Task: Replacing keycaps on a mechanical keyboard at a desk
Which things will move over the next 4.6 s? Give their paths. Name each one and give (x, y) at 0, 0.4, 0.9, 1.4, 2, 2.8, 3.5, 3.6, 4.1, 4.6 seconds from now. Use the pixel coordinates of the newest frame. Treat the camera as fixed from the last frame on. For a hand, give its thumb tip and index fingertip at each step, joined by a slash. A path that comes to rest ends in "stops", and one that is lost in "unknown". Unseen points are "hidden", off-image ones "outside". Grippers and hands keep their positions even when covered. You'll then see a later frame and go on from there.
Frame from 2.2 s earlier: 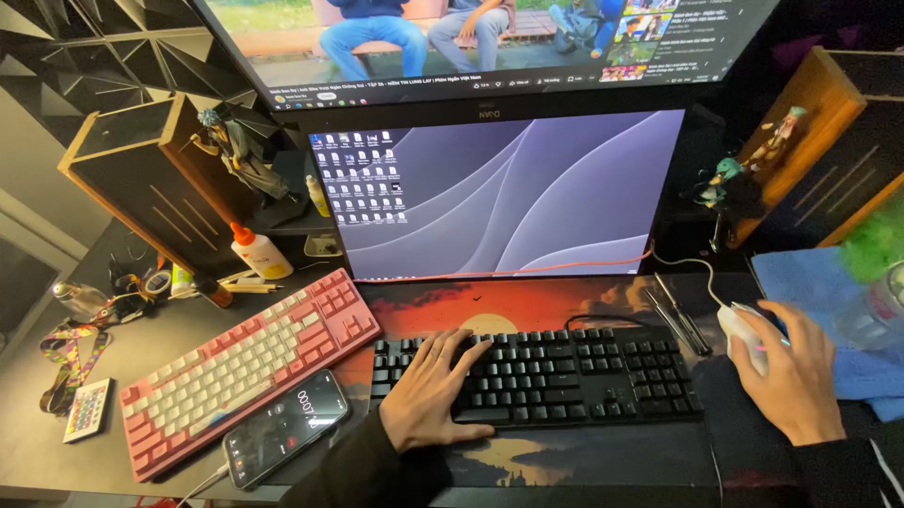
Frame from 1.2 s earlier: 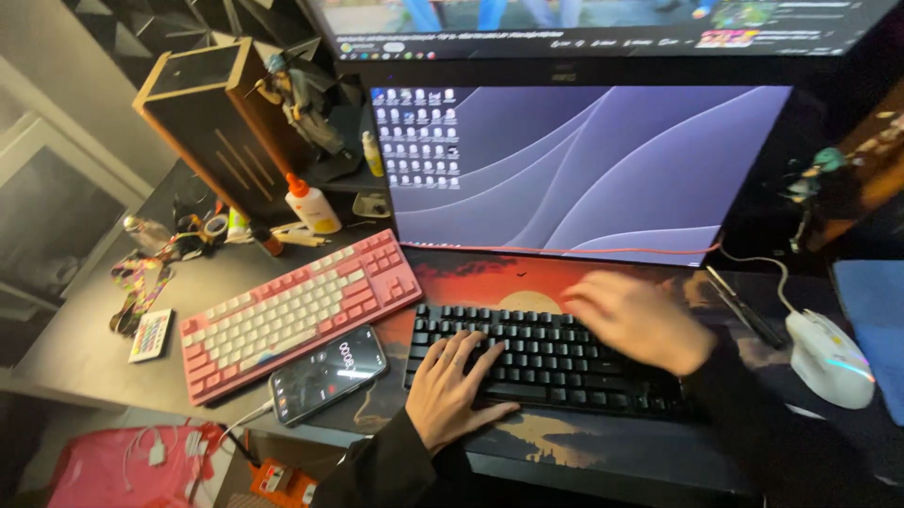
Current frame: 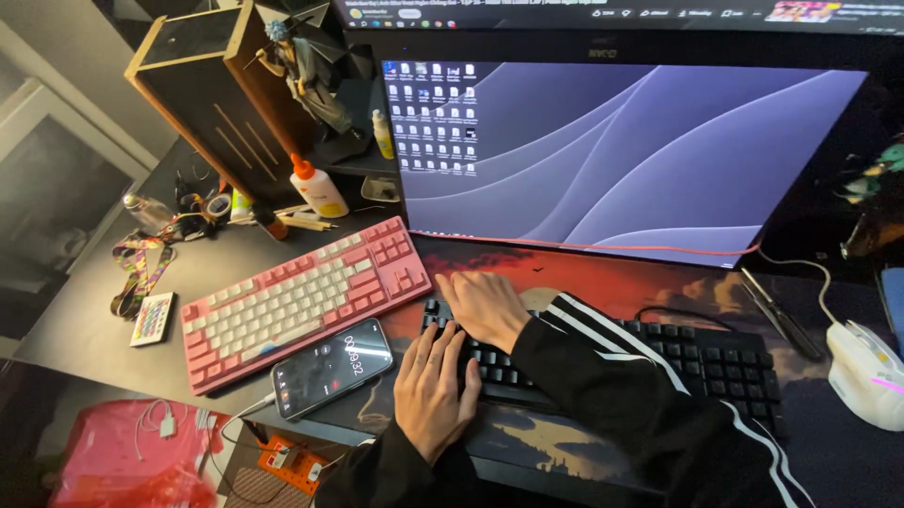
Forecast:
right hand: (439, 278)/(460, 299) (445, 274)/(463, 302) (448, 262)/(463, 286) (463, 250)/(487, 255) (461, 294)/(494, 301) (492, 287)/(522, 302) (500, 288)/(515, 301) (502, 291)/(518, 304) (490, 259)/(525, 254) (526, 300)/(558, 313)

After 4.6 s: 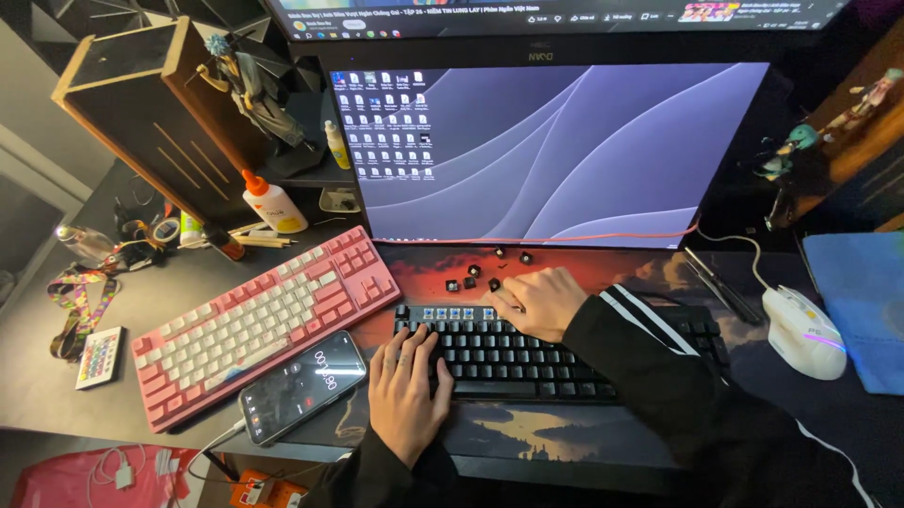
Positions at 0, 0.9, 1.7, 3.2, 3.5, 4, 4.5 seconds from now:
left hand: (440, 361)/(436, 337) (440, 359)/(436, 337) (441, 360)/(436, 336) (438, 358)/(437, 336) (447, 359)/(440, 337) (585, 389)/(577, 340) (583, 389)/(575, 340)
right hand: (493, 297)/(525, 306) (505, 253)/(540, 260) (522, 286)/(554, 301) (529, 261)/(546, 268) (563, 282)/(592, 300) (564, 279)/(589, 299) (496, 249)/(541, 247)

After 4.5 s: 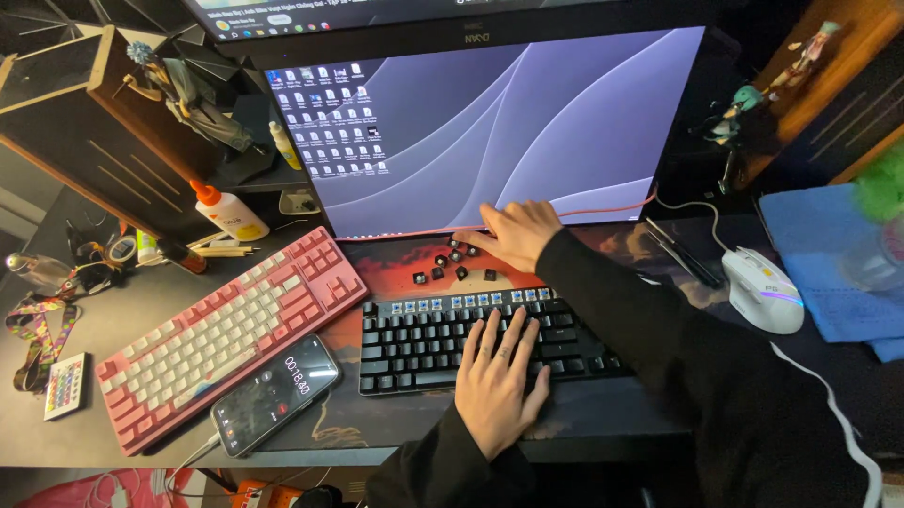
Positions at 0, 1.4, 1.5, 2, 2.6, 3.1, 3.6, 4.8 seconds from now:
left hand: (548, 368)/(537, 321) (577, 362)/(557, 313) (577, 362)/(557, 312) (575, 365)/(555, 315) (551, 377)/(543, 329) (419, 375)/(413, 352) (421, 374)/(413, 354) (413, 376)/(404, 360)
right hand: (456, 237)/(503, 231) (563, 253)/(583, 274) (555, 241)/(584, 268) (449, 253)/(492, 230) (431, 245)/(445, 243) (339, 292)/(359, 294) (341, 292)/(352, 289) (354, 302)/(375, 310)

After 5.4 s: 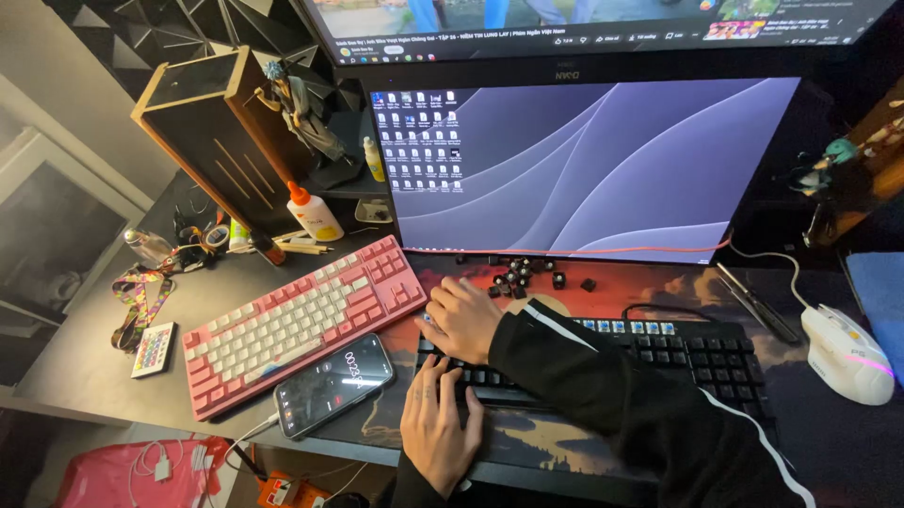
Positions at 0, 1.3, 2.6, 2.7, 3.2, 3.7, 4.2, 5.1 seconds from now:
right hand: (414, 322)/(436, 316) (419, 332)/(444, 331) (437, 329)/(462, 328) (433, 330)/(454, 326) (442, 331)/(459, 322) (461, 298)/(471, 288) (456, 329)/(478, 326) (462, 327)/(482, 321)

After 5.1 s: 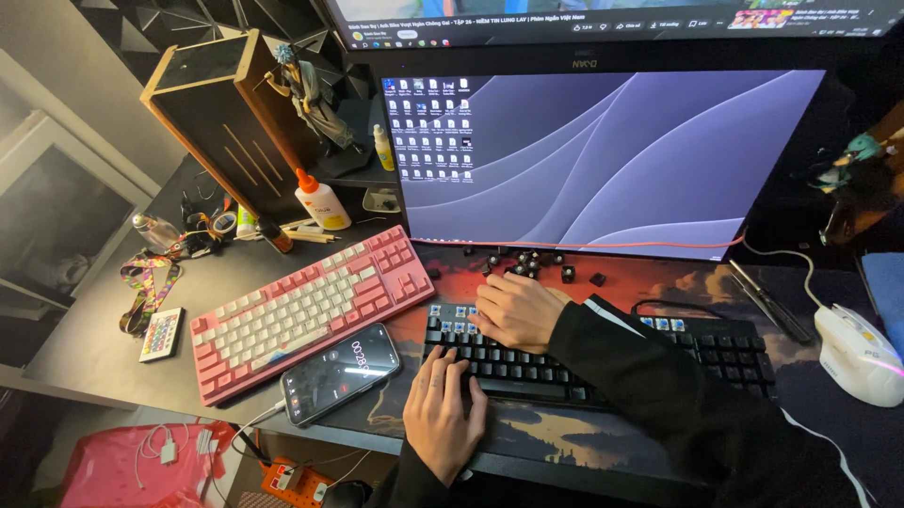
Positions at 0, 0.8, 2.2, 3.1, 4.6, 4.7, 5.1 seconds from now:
left hand: (470, 378)/(468, 368) (470, 378)/(468, 369) (470, 378)/(468, 369) (471, 377)/(469, 368) (499, 283)/(483, 270) (478, 284)/(462, 267) (443, 285)/(443, 273)
right hand: (468, 319)/(488, 313) (477, 321)/(498, 317) (513, 325)/(536, 321) (540, 302)/(561, 302) (579, 275)/(577, 274) (578, 284)/(574, 283) (581, 276)/(565, 273)

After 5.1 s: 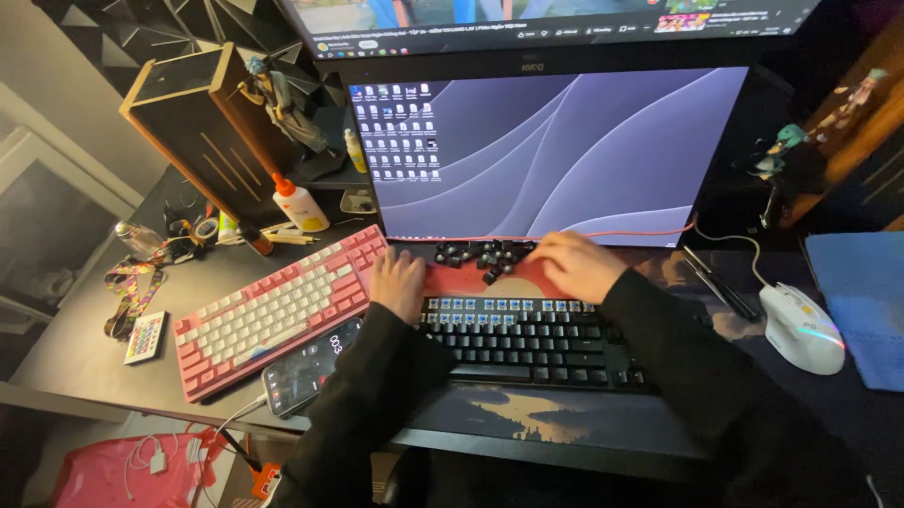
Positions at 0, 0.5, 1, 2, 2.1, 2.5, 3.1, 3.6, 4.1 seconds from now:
left hand: (418, 281)/(418, 269) (450, 265)/(452, 253) (514, 370)/(503, 337) (504, 373)/(501, 337) stops
right hand: (545, 265)/(531, 264) (518, 299)/(524, 299) (501, 303)/(520, 306) (518, 303)/(542, 308) (516, 305)/(542, 311) (514, 295)/(535, 293) (521, 303)/(547, 309) (519, 289)/(542, 282) (537, 309)/(558, 310)

